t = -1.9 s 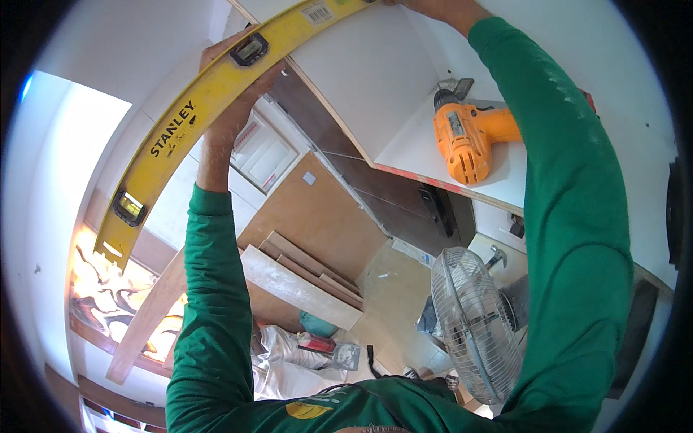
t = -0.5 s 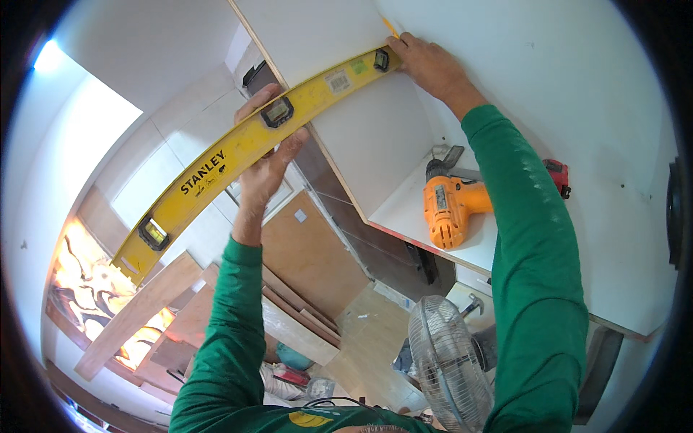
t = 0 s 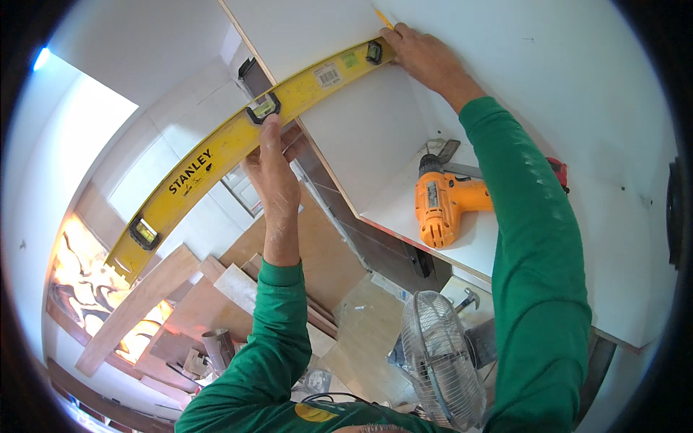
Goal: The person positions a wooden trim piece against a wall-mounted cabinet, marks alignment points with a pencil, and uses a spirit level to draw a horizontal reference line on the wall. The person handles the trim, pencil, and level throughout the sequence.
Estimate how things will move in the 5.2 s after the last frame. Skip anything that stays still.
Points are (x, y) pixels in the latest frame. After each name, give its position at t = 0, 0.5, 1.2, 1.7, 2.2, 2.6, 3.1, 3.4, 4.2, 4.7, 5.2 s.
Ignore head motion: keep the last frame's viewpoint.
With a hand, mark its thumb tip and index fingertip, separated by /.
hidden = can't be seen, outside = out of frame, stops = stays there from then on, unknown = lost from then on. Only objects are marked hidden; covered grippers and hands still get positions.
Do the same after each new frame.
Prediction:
left hand: (267, 117)/(276, 110) (283, 115)/(278, 103) (278, 112)/(273, 103) (280, 112)/(275, 102) (285, 114)/(277, 103) (284, 114)/(280, 106) (284, 115)/(278, 104) (283, 114)/(281, 104) (285, 114)/(282, 107) (288, 115)/(283, 106) (281, 116)/(274, 106)
right hand: (401, 51)/(390, 30) (398, 49)/(395, 32) (394, 52)/(395, 38) (394, 52)/(393, 34) (400, 45)/(398, 34) (398, 48)/(397, 36) (398, 51)/(397, 39) (399, 54)/(399, 41) (400, 56)/(393, 36) (406, 55)/(396, 36) (398, 48)/(399, 42)

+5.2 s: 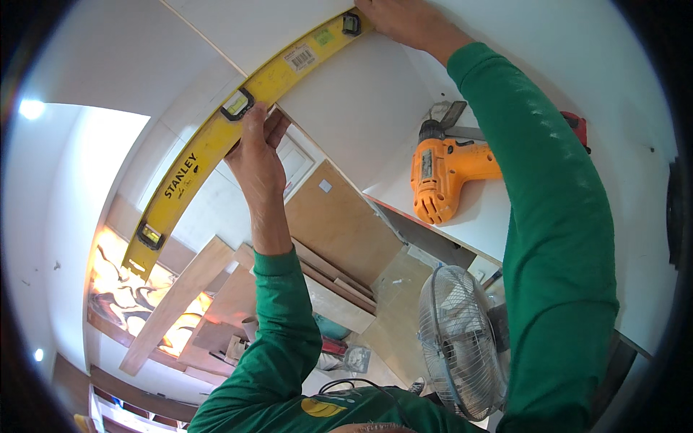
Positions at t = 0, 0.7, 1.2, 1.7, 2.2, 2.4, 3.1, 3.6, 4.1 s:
right hand: (376, 13)/(377, 6) (373, 14)/(376, 9) (374, 14)/(375, 8) (386, 14)/outside (410, 13)/outside (407, 6)/outside outside (435, 1)/(443, 11) (436, 19)/(446, 33)

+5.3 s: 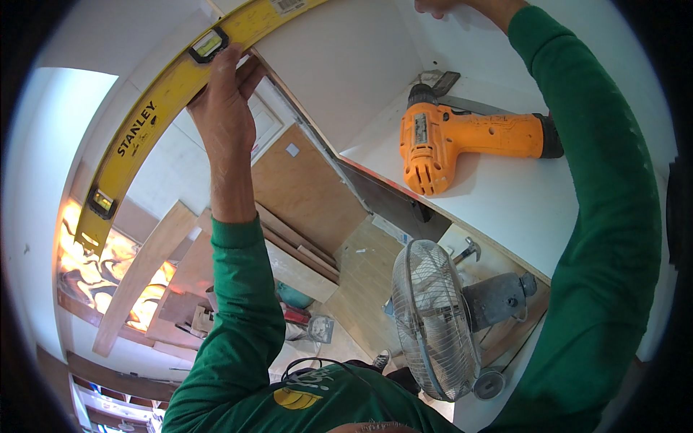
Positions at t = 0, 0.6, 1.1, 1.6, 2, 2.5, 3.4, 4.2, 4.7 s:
yellow Stanley spirit level: (214, 52) (216, 54) (216, 50) (215, 52) (218, 50) (227, 40) (197, 287) (219, 285) (225, 288)
yellow pencil: hidden hidden hidden hidden (310, 14) (287, 10) hidden (647, 179) (651, 181)
left hand: (231, 49)/(233, 41) (232, 52)/(232, 43) (234, 50)/(231, 42) (232, 49)/(235, 39) (237, 49)/(234, 40) (243, 42)/(243, 32) (195, 291)/(197, 276) (225, 290)/(229, 282) (232, 291)/(234, 280)
right hand: outside/(428, 5) outside/(418, 5) outside/(432, 7) outside/(398, 6) (337, 8)/(349, 27) (315, 10)/(332, 28) unknown

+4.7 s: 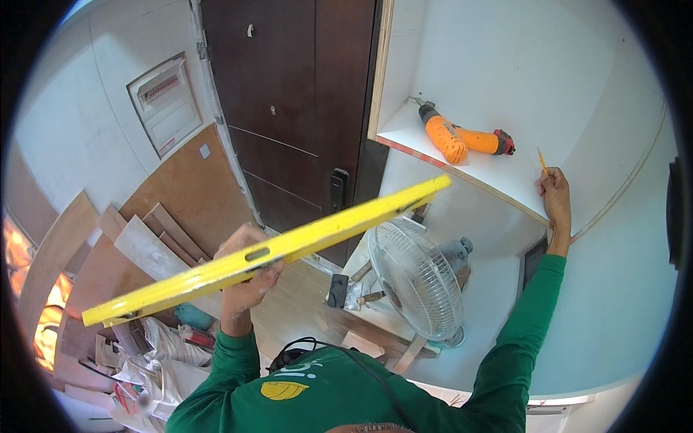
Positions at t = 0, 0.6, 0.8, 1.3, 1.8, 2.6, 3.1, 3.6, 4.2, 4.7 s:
yellow Stanley spirit level: (260, 260) (366, 22) (367, 20) (360, 18) (351, 13) (348, 13) (314, 13) (336, 9) (346, 12) (342, 10)
left hand: (279, 258)/(270, 248) (384, 31)/(378, 25) (386, 31)/(378, 23) (388, 27)/(377, 23) (386, 24)/(380, 26) (385, 30)/(373, 24) (390, 29)/(384, 23) (389, 29)/(380, 21) stops
right hand: (544, 170)/(541, 175) (543, 170)/(538, 171) (543, 169)/(538, 169) (544, 167)/(540, 166) (545, 166)/(541, 166) (444, 51)/(446, 25) (421, 32)/(418, 16) stops

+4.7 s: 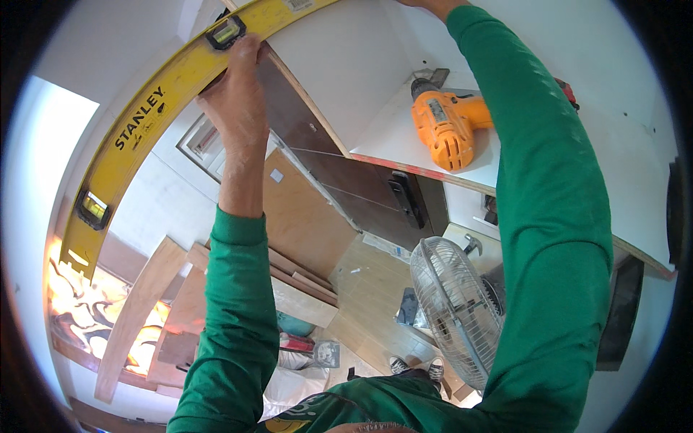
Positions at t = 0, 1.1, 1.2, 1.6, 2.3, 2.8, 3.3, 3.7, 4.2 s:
yellow Stanley spirit level: (231, 40) (224, 58) (221, 59) (214, 57) (211, 53) (216, 50) (231, 41) (227, 45) (224, 53)
left hand: (250, 39)/(246, 34) (246, 44)/(234, 38) (242, 47)/(229, 39) (236, 48)/(223, 42) (232, 47)/(222, 44) (241, 43)/(233, 38) (251, 41)/(242, 35) (253, 39)/(243, 33) (256, 36)/(259, 34)
right hand: outside outside outside outside outside outside outside outside (402, 1)/(405, 4)

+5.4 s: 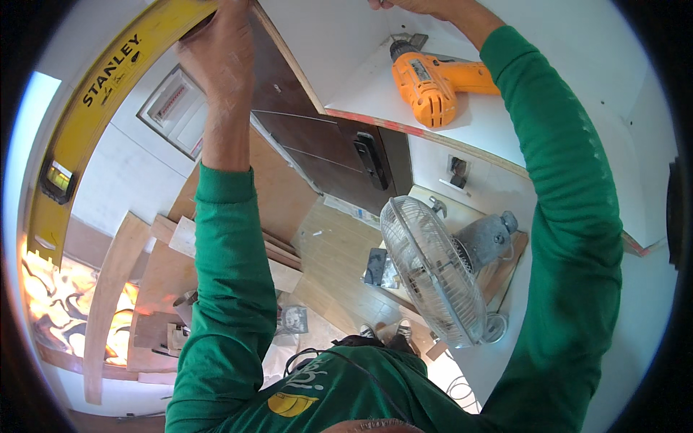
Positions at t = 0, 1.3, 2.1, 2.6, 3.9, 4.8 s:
yellow Stanley spirit level: (200, 6) (147, 248) (135, 252) (140, 241) (147, 241) (160, 259)
left hand: outside (149, 255)/(145, 240) (145, 256)/(139, 241) (149, 249)/(143, 233) (154, 248)/(150, 234) (166, 265)/(161, 256)

